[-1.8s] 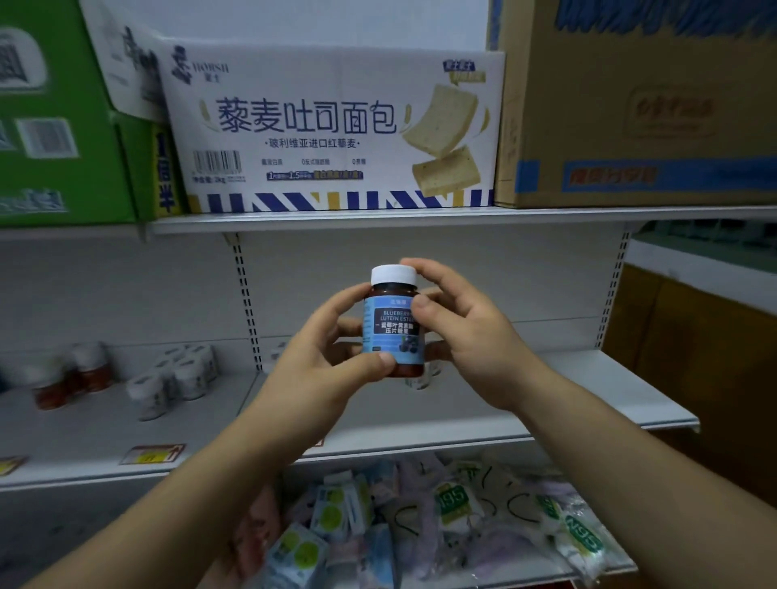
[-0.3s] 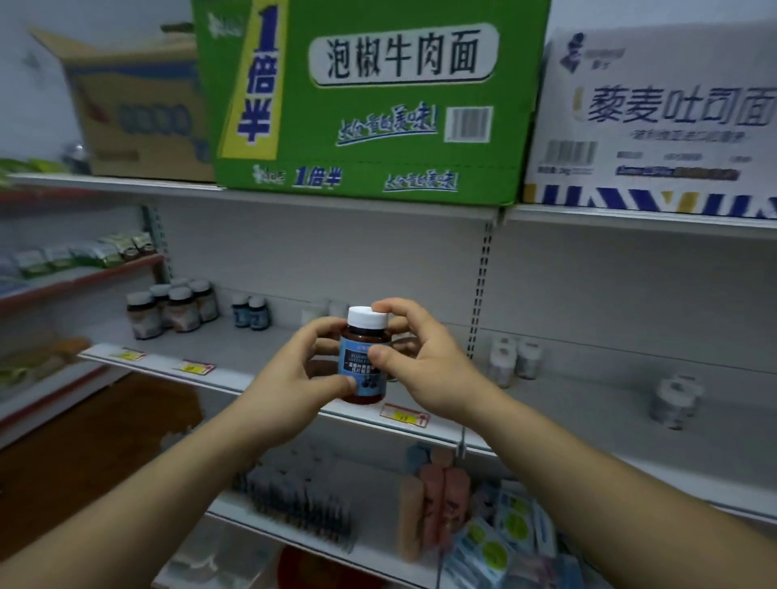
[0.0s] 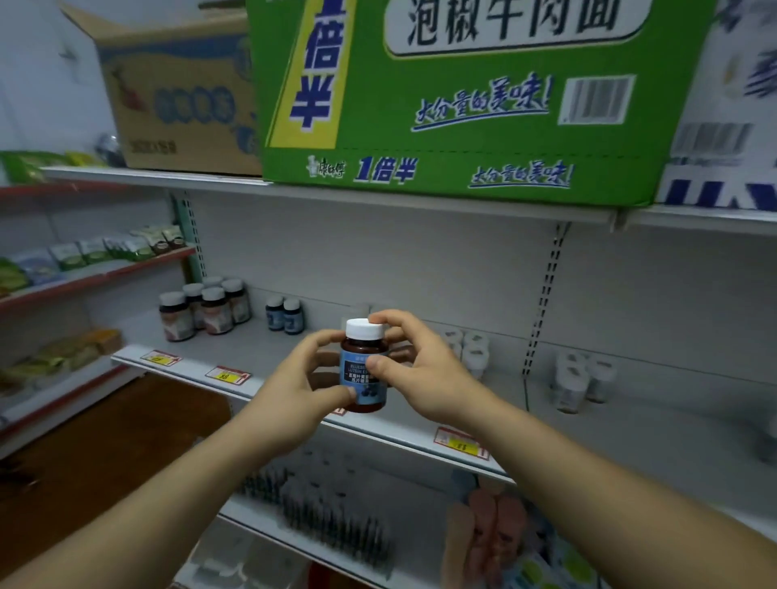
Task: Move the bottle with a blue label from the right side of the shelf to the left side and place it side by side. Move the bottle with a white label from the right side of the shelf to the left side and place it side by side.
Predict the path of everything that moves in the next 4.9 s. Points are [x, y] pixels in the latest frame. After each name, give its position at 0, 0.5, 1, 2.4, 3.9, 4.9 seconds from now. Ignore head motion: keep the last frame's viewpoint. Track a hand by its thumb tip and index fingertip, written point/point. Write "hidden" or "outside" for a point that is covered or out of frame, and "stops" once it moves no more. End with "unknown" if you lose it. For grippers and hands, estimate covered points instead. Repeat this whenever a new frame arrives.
dark bottle with blue label and white cap: [363, 366] [298, 333] [249, 334] hidden hidden hidden
white bottle with white and gold label: [770, 442] [770, 442] [770, 442] [770, 442] [770, 442] outside
left hand: [355, 388]/[356, 334] [285, 341]/[292, 316] [235, 337]/[248, 321] [277, 303]/[297, 280] [763, 445]/[760, 407] outside
right hand: [368, 355]/[364, 319] [298, 328]/[296, 305] [251, 332]/[255, 316] [293, 301]/[319, 282] outside outside

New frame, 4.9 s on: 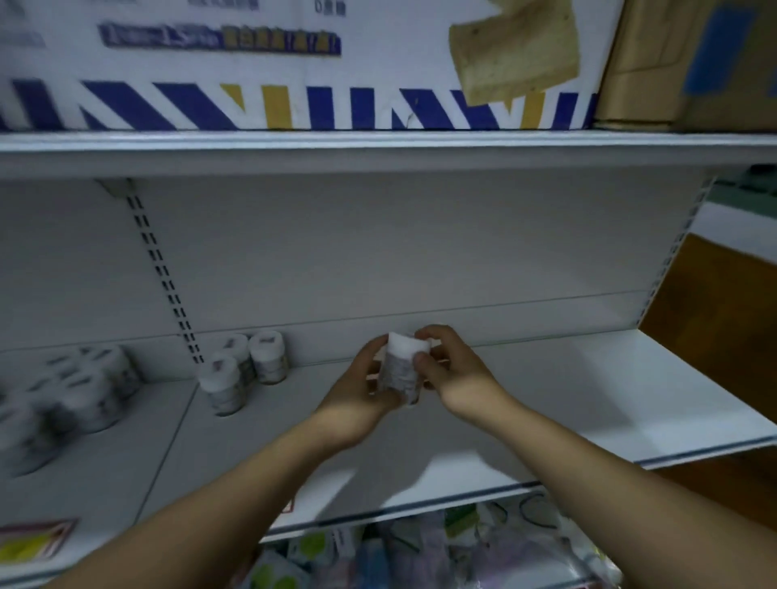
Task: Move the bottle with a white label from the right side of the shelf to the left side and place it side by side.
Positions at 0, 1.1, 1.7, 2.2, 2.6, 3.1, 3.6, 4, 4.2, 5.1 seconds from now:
white bottle with white and gold label: [402, 368] [169, 443] hidden hidden [167, 555] outside outside [173, 411] [234, 409] [257, 384]

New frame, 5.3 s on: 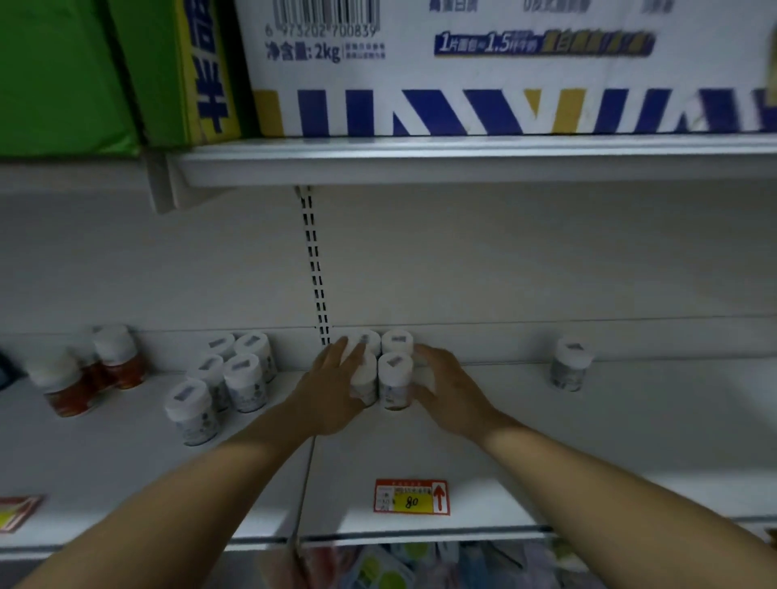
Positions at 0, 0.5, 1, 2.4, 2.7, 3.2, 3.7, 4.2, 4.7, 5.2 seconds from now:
white bottle with white and gold label: [571, 364] [571, 366] [556, 369] outside hidden hidden hidden outside [377, 457] [360, 430]
left hand: [369, 398]/[357, 334] [502, 415]/[489, 352] [571, 391]/[546, 339] unknown
right hand: [410, 381]/[416, 342] [561, 384]/[575, 348] [578, 373]/[575, 341] unknown

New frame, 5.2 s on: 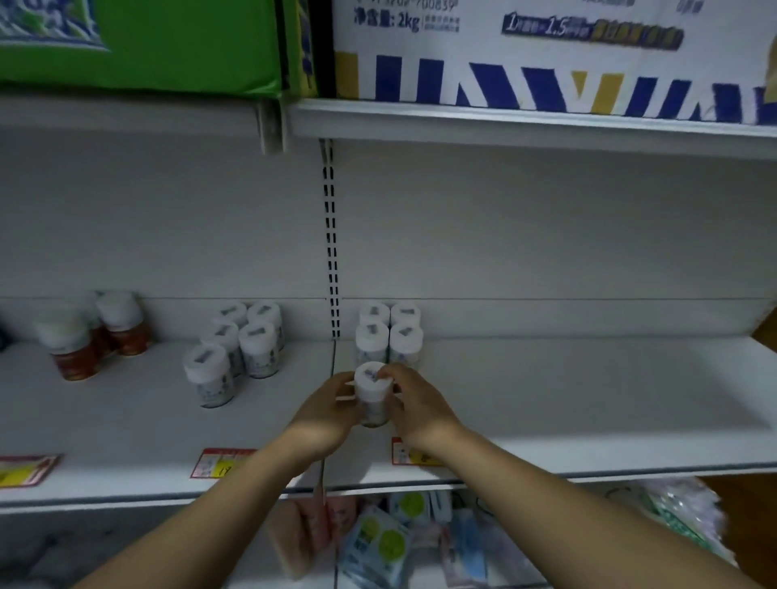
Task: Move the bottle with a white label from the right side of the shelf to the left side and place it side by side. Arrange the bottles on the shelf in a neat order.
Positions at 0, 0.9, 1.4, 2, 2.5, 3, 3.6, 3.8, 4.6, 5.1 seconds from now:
white bottle with white and gold label: [373, 393] [376, 376] stops
left hand: [365, 404]/[372, 377] [350, 356]/[340, 316] [375, 321]/[350, 300] [371, 317]/[364, 307] [384, 342]/[378, 329] [324, 283]/[311, 261] [210, 316]/[207, 298] [213, 307]/[227, 317] [205, 329]/[205, 320] [76, 280]/[81, 255]
right hand: [387, 390]/[374, 372] [377, 350]/[383, 314] [401, 333]/[412, 305] [399, 317]/[412, 298] [393, 337]/[418, 314] [359, 294]/[375, 268] [239, 314]/[260, 296] [246, 323]/[262, 305] [192, 337]/[232, 310] [128, 308]/[150, 278]

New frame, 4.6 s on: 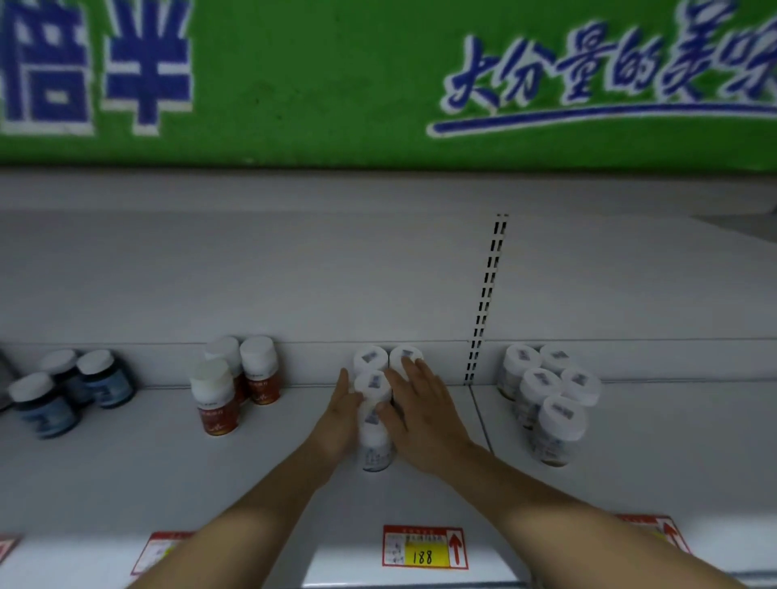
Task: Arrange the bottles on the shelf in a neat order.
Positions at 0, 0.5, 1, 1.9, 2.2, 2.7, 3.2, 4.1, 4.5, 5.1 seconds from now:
left hand: [366, 383]/[350, 368] [232, 330]/[229, 301] [197, 349]/[224, 351] [72, 330]/[79, 306] [3, 356]/[24, 345] [9, 380]/[43, 363] outside/[23, 352] outside outside outside
right hand: [379, 400]/[387, 359] [289, 361]/[301, 325] [213, 372]/[257, 342] [99, 354]/[143, 310] [32, 378]/[102, 339] [22, 397]/[89, 357] [37, 385]/[94, 349] outside outside outside

